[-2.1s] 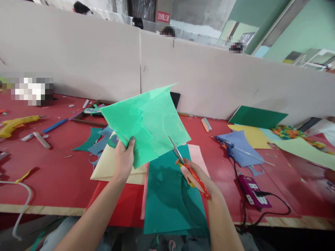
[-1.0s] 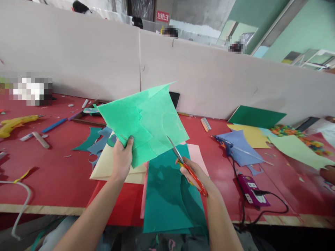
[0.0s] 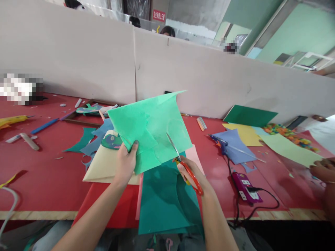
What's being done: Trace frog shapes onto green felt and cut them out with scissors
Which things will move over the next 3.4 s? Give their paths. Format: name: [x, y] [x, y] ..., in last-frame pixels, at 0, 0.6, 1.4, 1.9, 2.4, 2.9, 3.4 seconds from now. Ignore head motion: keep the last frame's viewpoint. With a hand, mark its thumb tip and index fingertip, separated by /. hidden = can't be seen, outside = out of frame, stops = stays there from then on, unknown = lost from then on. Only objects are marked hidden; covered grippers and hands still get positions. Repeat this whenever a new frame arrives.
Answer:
red and yellow handled scissors: [181, 162] [179, 161] [182, 162] [183, 162] [181, 161] [182, 162] [203, 158]
large light green felt sheet: [151, 131] [148, 131] [156, 134] [156, 135] [154, 134] [149, 132] [149, 136]
left hand: [137, 141]/[137, 137] [135, 141]/[135, 136] [142, 144]/[142, 140] [143, 145]/[143, 141] [142, 145]/[142, 140] [138, 142]/[137, 136] [137, 142]/[136, 137]
right hand: [177, 163]/[174, 164] [173, 164]/[173, 165] [176, 161]/[172, 161] [175, 161]/[173, 159] [172, 163]/[174, 163] [182, 163]/[179, 170] [204, 155]/[191, 156]

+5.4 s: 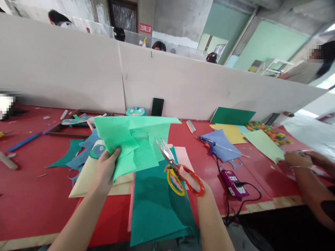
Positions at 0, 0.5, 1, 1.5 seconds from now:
red and yellow handled scissors: [176, 169] [189, 155] [190, 159] [190, 159]
large light green felt sheet: [135, 143] [139, 151] [145, 158] [146, 161]
left hand: [123, 147]/[121, 145] [126, 156]/[127, 156] [130, 161]/[134, 159] [126, 157]/[128, 152]
right hand: [181, 167]/[168, 174] [189, 151]/[179, 152] [186, 152]/[182, 153] [177, 158]/[177, 149]

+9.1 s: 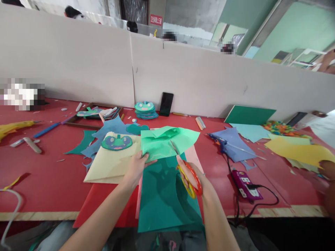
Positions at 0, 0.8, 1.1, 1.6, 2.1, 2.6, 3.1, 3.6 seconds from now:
red and yellow handled scissors: [184, 167] [186, 168] [188, 163] [187, 149] [183, 149] [183, 149] [179, 148] [171, 152]
large light green felt sheet: [167, 140] [178, 141] [170, 140] stops
small light green felt piece: hidden [157, 149] [155, 145] [160, 145] [156, 153] [155, 145] [148, 139] [130, 131]
left hand: [152, 151]/[153, 149] [152, 151]/[152, 150] [148, 148]/[148, 143] [152, 150]/[153, 144] [145, 151]/[144, 149] [142, 146]/[143, 142] [151, 151]/[151, 150] [137, 144]/[138, 143]
right hand: [178, 160]/[179, 169] [179, 158]/[181, 171] [185, 154]/[180, 163] [176, 150]/[181, 144] [174, 152]/[177, 146] [172, 151]/[176, 145] [170, 149]/[174, 143] [163, 155]/[173, 149]

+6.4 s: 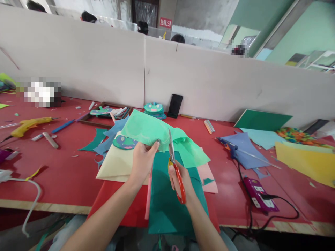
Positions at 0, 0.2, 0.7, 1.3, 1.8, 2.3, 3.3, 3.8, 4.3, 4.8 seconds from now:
small light green felt piece: [147, 130] [147, 130] [149, 129] [151, 131] [154, 131] [154, 131] [155, 130] [161, 134] stops
left hand: [161, 141]/[161, 145] [161, 141]/[161, 144] [160, 142]/[153, 155] [162, 145]/[155, 156] [163, 146]/[163, 152] [163, 145]/[159, 153] [160, 142]/[159, 146] [164, 148]/[163, 153] stops
right hand: [168, 166]/[168, 171] [168, 166]/[168, 171] [168, 166]/[169, 170] [171, 165]/[169, 170] [174, 164]/[172, 169] [174, 165]/[174, 171] [173, 167]/[172, 171] [180, 163]/[175, 168] [177, 164]/[177, 171] [176, 164]/[177, 173]

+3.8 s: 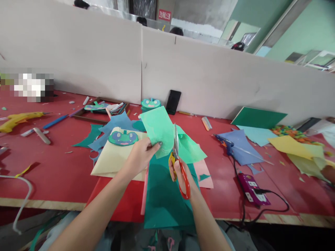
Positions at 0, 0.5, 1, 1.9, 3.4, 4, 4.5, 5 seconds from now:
small light green felt piece: [158, 130] [158, 130] [158, 130] [161, 132] [165, 136] [164, 136] [163, 135] [164, 138]

